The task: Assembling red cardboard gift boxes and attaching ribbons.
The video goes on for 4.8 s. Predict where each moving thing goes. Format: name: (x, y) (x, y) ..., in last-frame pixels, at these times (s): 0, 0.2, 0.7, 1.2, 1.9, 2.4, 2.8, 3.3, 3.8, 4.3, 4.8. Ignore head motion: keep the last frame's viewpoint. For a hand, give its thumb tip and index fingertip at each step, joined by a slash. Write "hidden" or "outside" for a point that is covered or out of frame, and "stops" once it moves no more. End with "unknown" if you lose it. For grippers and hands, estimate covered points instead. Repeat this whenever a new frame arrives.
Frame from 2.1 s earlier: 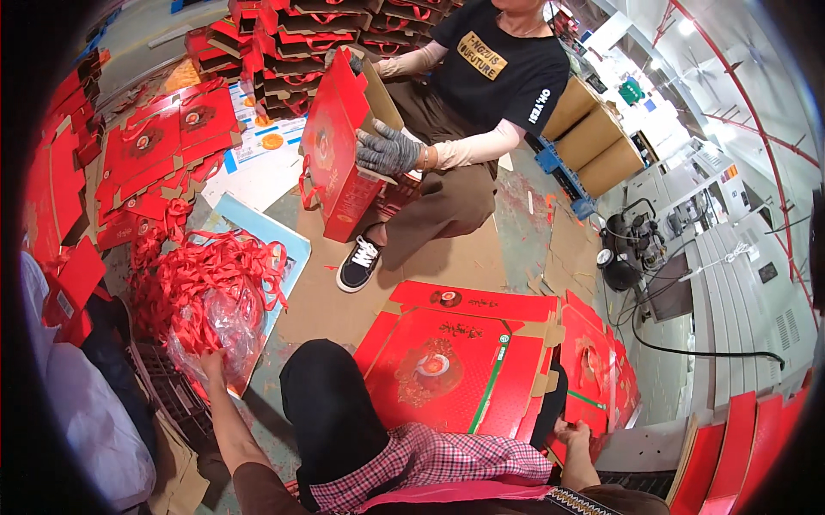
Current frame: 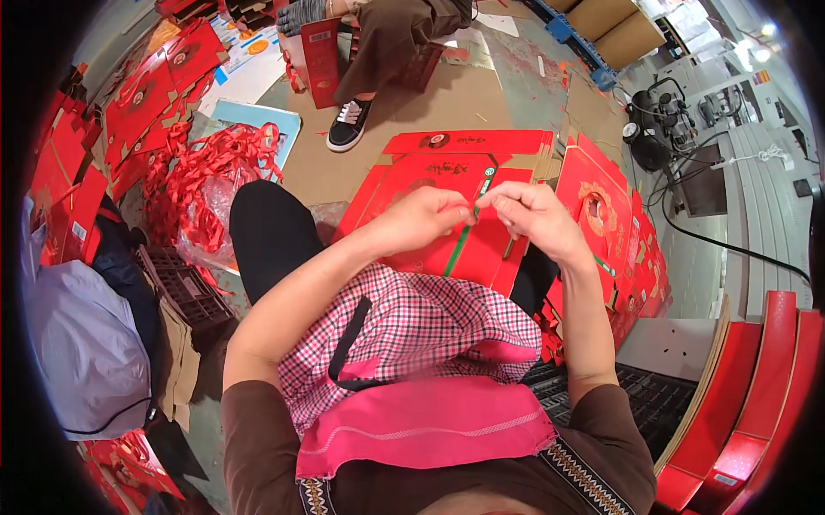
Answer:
flat red gift box with green stripe: (445, 212) (445, 212) (448, 213) (429, 205) (423, 198) (417, 194) (414, 193) (414, 191) (423, 193) (423, 190) (440, 194)
red ribbon handle: (469, 214) (451, 198) (412, 195) (424, 187) (427, 185) (420, 183) (414, 183) (421, 182) (426, 173) (417, 177) (398, 232)
left hand: (469, 216)/(474, 213) (454, 187)/(463, 204) (419, 176)/(426, 185) (430, 182)/(435, 190) (433, 183)/(429, 196) (431, 178)/(424, 190) (429, 178)/(418, 187) (433, 168)/(422, 182) (436, 163)/(427, 180) (424, 162)/(419, 175) (393, 244)/(381, 250)
right hand: (494, 205)/(480, 209) (512, 174)/(509, 168) (506, 177)/(524, 170) (502, 144)/(477, 147) (489, 159)/(460, 163) (481, 160)/(452, 163) (471, 161)/(441, 167) (484, 158)/(443, 158) (455, 176)/(433, 177) (469, 192)/(451, 188) (477, 195)/(456, 191)

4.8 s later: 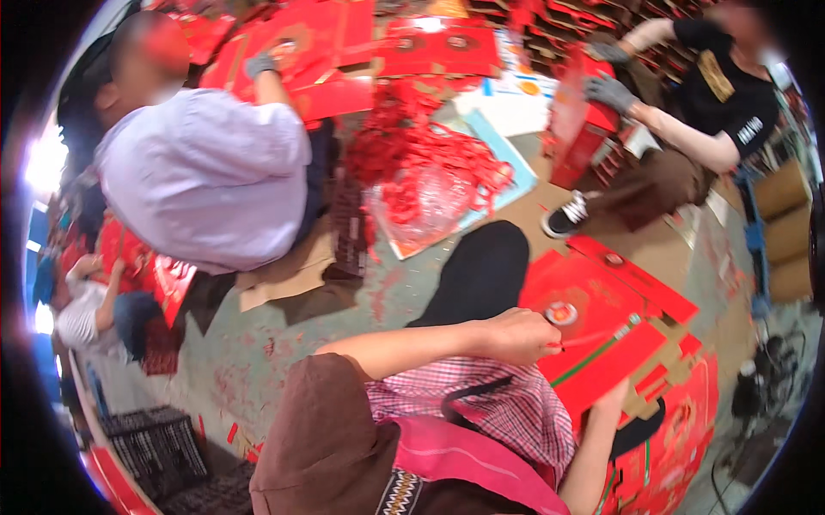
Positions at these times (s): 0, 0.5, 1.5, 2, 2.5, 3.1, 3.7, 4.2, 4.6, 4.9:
red ribbon handle: (562, 342) (523, 323) (586, 325) (578, 302) (577, 303) (572, 308) stops
left hand: (553, 348)/(539, 344) (463, 313)/(453, 307) (565, 336)/(569, 335) (557, 331)/(558, 337) (556, 341)/(551, 346) (557, 345)/(550, 349) (563, 339)/(555, 344) (564, 343)/(556, 340) (556, 355)/(557, 350) (558, 354)/(557, 350)
right hand: (620, 349)/(609, 335) (625, 369)/(615, 351) (605, 375)/(594, 362) (625, 342)/(605, 327) (625, 340)/(609, 326) (605, 357)/(593, 350) (611, 357)/(596, 346) (610, 355)/(591, 344) (605, 359)/(587, 347) (603, 357)/(587, 344)

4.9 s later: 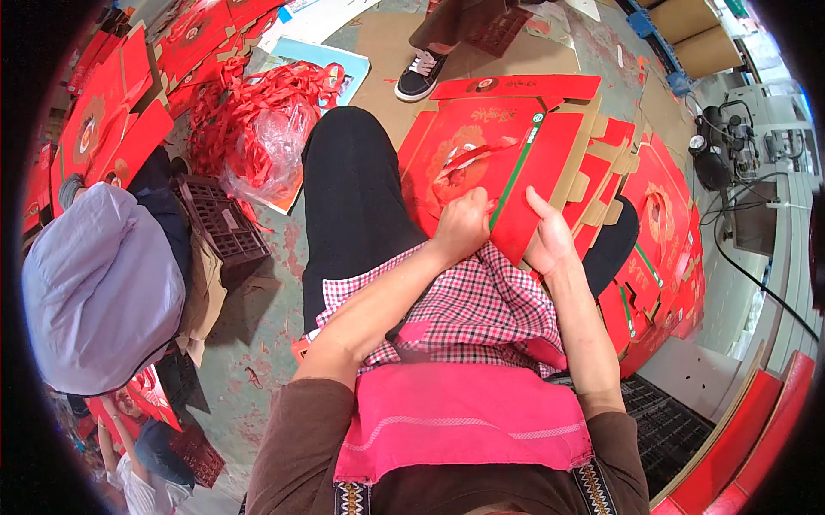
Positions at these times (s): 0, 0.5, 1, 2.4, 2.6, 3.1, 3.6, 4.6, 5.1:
flat red gift box with green stripe: (496, 161) (497, 167) (497, 168) (494, 164) (495, 161) (494, 158) (472, 138) (469, 30) (510, 168)
red ribbon handle: (464, 160) (465, 161) (468, 156) (467, 160) (464, 155) (458, 154) (434, 149) (570, 95) hidden
red ribbon handle: hidden hidden hidden hidden hidden hidden hidden (225, 163) (436, 109)
left hand: (484, 208)/(480, 206) (486, 211)/(478, 210) (480, 200)/(474, 201) (485, 203)/(478, 202) (484, 202)/(476, 200) (481, 200)/(472, 200) (472, 203)/(464, 209) (128, 186)/(118, 166) (439, 101)/(436, 82)
right hand: (531, 188)/(507, 184) (539, 189)/(513, 186) (544, 186)/(517, 183) (509, 194)/(497, 193) (503, 194)/(491, 194) (504, 191)/(489, 186) (559, 163)/(520, 150) (696, 86)/(666, 67) (596, 242)/(583, 206)

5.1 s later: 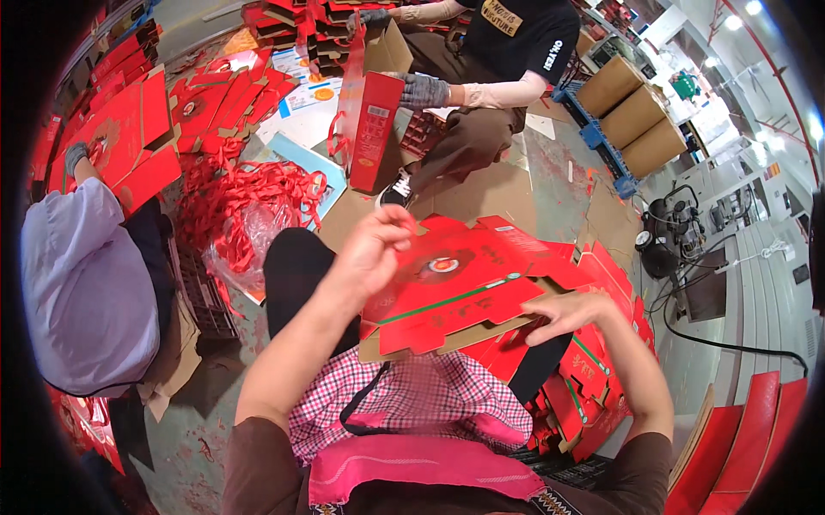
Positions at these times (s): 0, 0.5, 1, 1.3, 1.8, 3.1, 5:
flat red gift box with green stripe: (458, 286) (459, 269) (461, 294) (458, 299) (460, 301) (460, 294) hidden
red ribbon handle: (402, 238) (421, 288) (424, 278) (422, 284) (433, 275) (459, 264) (474, 268)
left hand: (405, 232)/(404, 216) (436, 286)/(440, 276) (427, 265)/(436, 266) (431, 265)/(431, 274) (444, 258)/(444, 266) (466, 266)/(468, 266) (472, 263)/(473, 264)
right hand: (529, 341)/(519, 313) (510, 281)/(502, 275) (520, 278)/(517, 276) (525, 266)/(518, 258) (544, 261)/(524, 253) (520, 280)/(500, 274) unknown

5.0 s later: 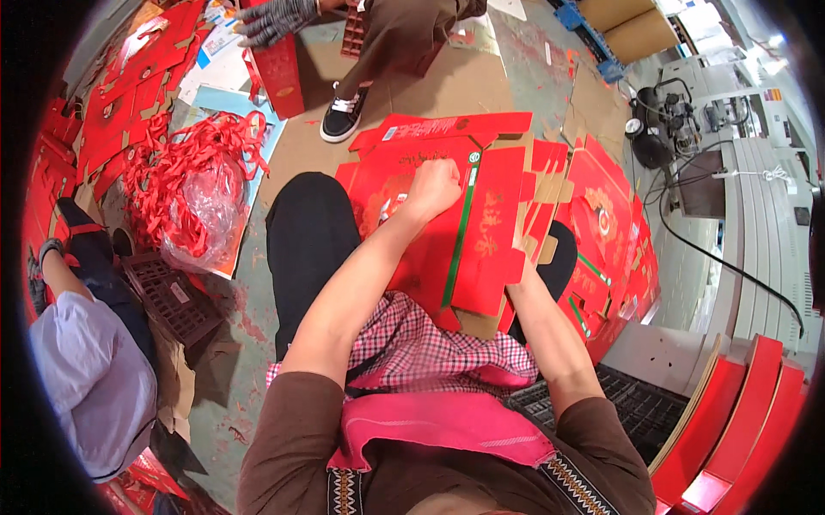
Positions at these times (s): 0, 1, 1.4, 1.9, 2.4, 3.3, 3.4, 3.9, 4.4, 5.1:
flat red gift box with green stripe: hidden (440, 215) (437, 212) (438, 216) (440, 216) (439, 217) (438, 216) (440, 218) (438, 223) (444, 232)
red ribbon handle: (454, 184) (459, 182) (464, 188) (456, 178) (454, 183) (457, 184) (456, 184) (454, 200) (449, 210) (388, 285)
left hand: (450, 178)/(452, 179) (451, 185)/(453, 182) (456, 196)/(458, 193) (455, 181)/(458, 179) (452, 183)/(448, 184) (453, 187)/(449, 182) (453, 188)/(449, 183) (447, 203)/(443, 198) (440, 220)/(437, 215) (320, 361)/(314, 351)

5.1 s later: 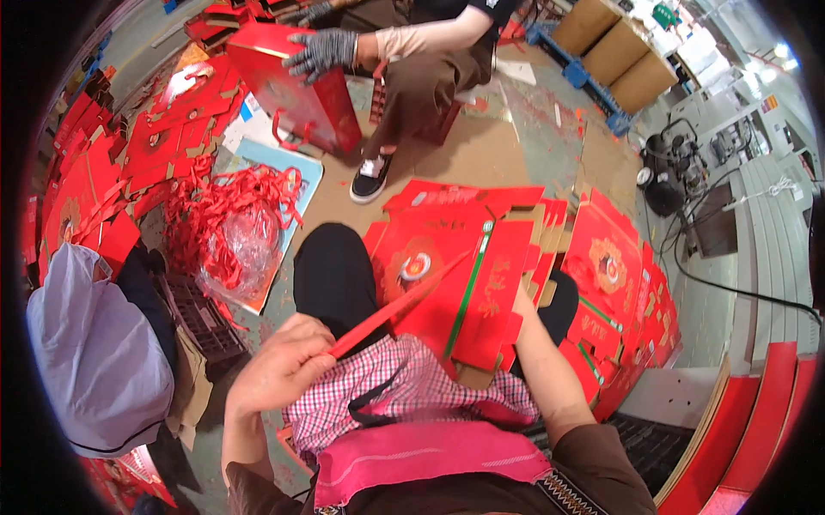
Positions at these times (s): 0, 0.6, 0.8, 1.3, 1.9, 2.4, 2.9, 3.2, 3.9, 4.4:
red ribbon handle: (397, 306) (401, 299) (423, 271) (434, 274) (429, 273) (426, 267) (427, 264) (428, 264) (421, 259) (417, 258)
left hand: (332, 365)/(327, 357) (336, 317)/(318, 336) (411, 325)/(394, 308) (435, 332)/(431, 333) (423, 318)/(431, 322) (434, 316)/(430, 317) (437, 313)/(430, 312) (436, 323)/(435, 315) (426, 325)/(425, 317) (423, 318)/(422, 310)
right hand: (501, 245)/(478, 236) (503, 270)/(477, 261) (501, 290)/(475, 282) (498, 294)/(473, 284) (495, 300)/(476, 291) (491, 302)/(472, 295) (488, 304)/(468, 298) (484, 305)/(465, 301) (461, 301)/(441, 304) (443, 297)/(421, 297)

